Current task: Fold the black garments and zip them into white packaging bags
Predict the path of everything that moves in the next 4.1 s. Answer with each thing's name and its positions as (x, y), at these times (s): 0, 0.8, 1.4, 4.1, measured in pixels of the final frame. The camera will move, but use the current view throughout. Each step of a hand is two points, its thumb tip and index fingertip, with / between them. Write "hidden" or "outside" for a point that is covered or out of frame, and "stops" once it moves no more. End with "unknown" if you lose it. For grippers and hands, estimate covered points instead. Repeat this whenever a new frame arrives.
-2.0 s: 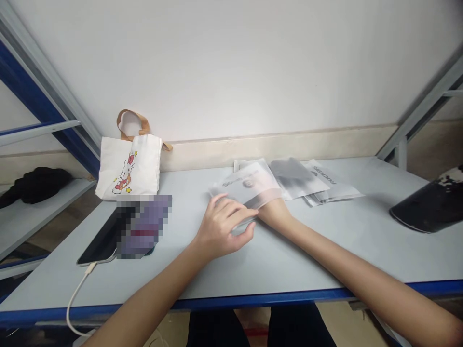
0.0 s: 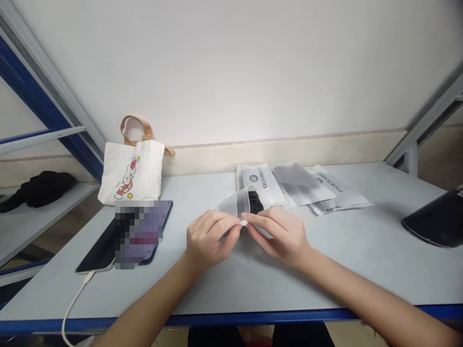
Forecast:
black fabric garment: (250, 204) (244, 211) (230, 215) hidden
frosted white zip bag with logo: (237, 206) (234, 217) (233, 212) (224, 188)
left hand: (234, 223)/(239, 223) (229, 236)/(239, 239) (197, 214)/(199, 216) unknown
right hand: (251, 227)/(243, 219) (265, 216)/(253, 217) (278, 187)/(274, 180) (393, 307)/(363, 276)

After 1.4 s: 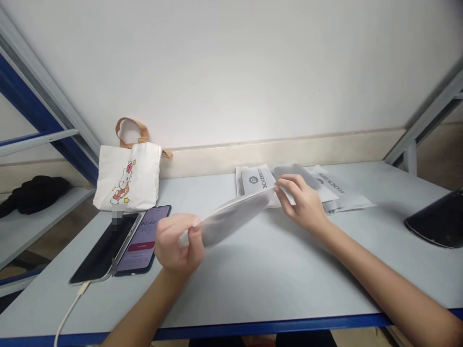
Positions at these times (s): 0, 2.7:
frosted white zip bag with logo: (233, 216) (223, 190)
right hand: (279, 188)/(274, 182) (400, 311)/(367, 278)

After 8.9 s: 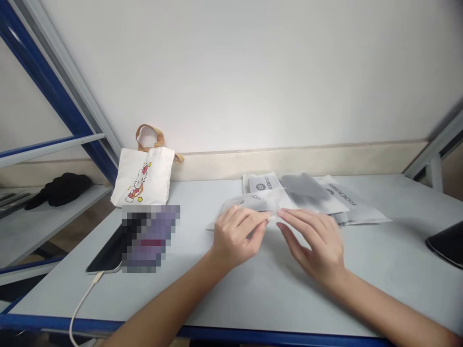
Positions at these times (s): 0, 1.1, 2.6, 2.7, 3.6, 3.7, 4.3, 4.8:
black fabric garment: hidden (272, 198) (262, 230) (256, 227) (270, 246) (267, 251) (264, 257) (272, 250)
frosted white zip bag with logo: (247, 207) (275, 198) (260, 193) (259, 194) (242, 194) stops
left hand: (260, 219)/(270, 216) (229, 193)/(231, 191) (253, 238)/(259, 216) (248, 228)/(249, 209) (239, 214)/(234, 215) (237, 234)/(236, 222) (222, 218)/(231, 213) (264, 258)/(264, 215)
right hand: (286, 223)/(281, 216) (327, 193)/(327, 189) (291, 206)/(286, 199) (286, 206)/(280, 200) (290, 221)/(281, 211) (286, 220)/(281, 209) (282, 243)/(281, 236) (293, 210)/(293, 211)

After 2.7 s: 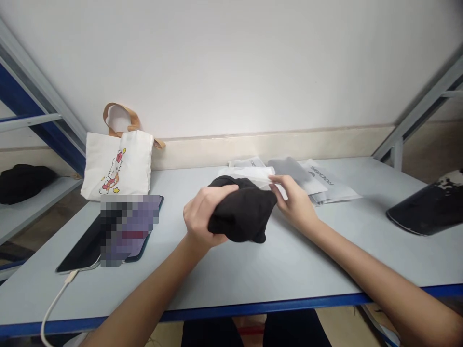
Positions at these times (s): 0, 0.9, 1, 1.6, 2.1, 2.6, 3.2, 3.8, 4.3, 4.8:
black fabric garment: (242, 209) (256, 228) (252, 232) (250, 236) (257, 230) (244, 229) (257, 235) (257, 241) (245, 241) (252, 254)
frosted white zip bag with logo: (246, 177) (227, 179) stops
left hand: (234, 211)/(235, 192) (225, 198)/(220, 200) (224, 218)/(222, 207) (208, 204)/(218, 198) (250, 239)/(250, 198) (218, 212)/(223, 222) (238, 226)/(244, 225) (240, 237)/(254, 225) (146, 223)/(155, 203) (227, 288)/(225, 229)
right hand: (272, 188)/(266, 182) (275, 202)/(267, 193) (272, 202)/(267, 192) (268, 223)/(267, 217) (278, 191)/(278, 192) (267, 212)/(264, 205) (289, 188)/(288, 177) (280, 231)/(283, 249) (286, 268)/(262, 227) (292, 299)/(266, 239)

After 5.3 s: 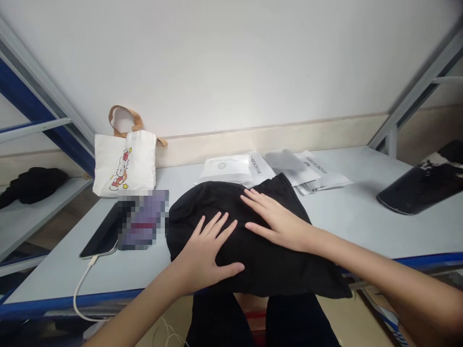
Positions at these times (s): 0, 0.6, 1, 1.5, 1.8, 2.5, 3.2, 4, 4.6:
black fabric garment: (253, 238) (251, 237) (252, 236) (264, 240) (268, 240) (266, 244) (264, 243) (260, 220) (260, 220)
left hand: (239, 268)/(237, 222) (173, 229)/(171, 213) (174, 222)/(174, 209) (247, 209)/(250, 183) (237, 217)/(238, 197) (201, 207)/(207, 188) (201, 257)/(219, 235) (211, 220)/(209, 205) (214, 218)/(204, 195)
right hand: (251, 229)/(243, 198) (227, 241)/(219, 208) (224, 237)/(219, 208) (269, 176)/(270, 155) (289, 182)/(285, 173) (307, 204)/(306, 205) (323, 252)/(306, 229) (304, 212)/(297, 203) (286, 222)/(279, 195)

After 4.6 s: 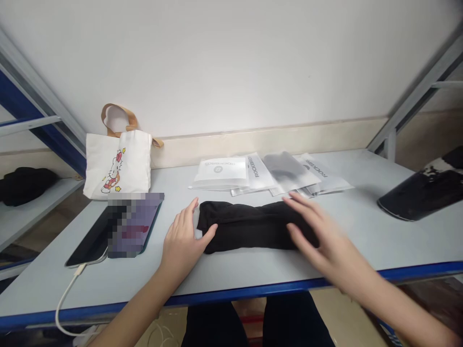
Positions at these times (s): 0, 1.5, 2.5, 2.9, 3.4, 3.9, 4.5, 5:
black fabric garment: (258, 226) (260, 222) (294, 289) (250, 200) (245, 191) (236, 192) (225, 195) (222, 190)
frosted white zip bag with logo: (220, 173) (220, 173) (223, 170) (230, 169) (223, 177) (229, 182) (230, 186) (218, 187)
left hand: (210, 223)/(200, 199) (266, 252)/(302, 253) (210, 180)/(215, 176) (220, 188)/(226, 183) (232, 194)/(236, 191) (246, 205)/(252, 204) (206, 179)/(210, 176) (242, 208)/(247, 192)

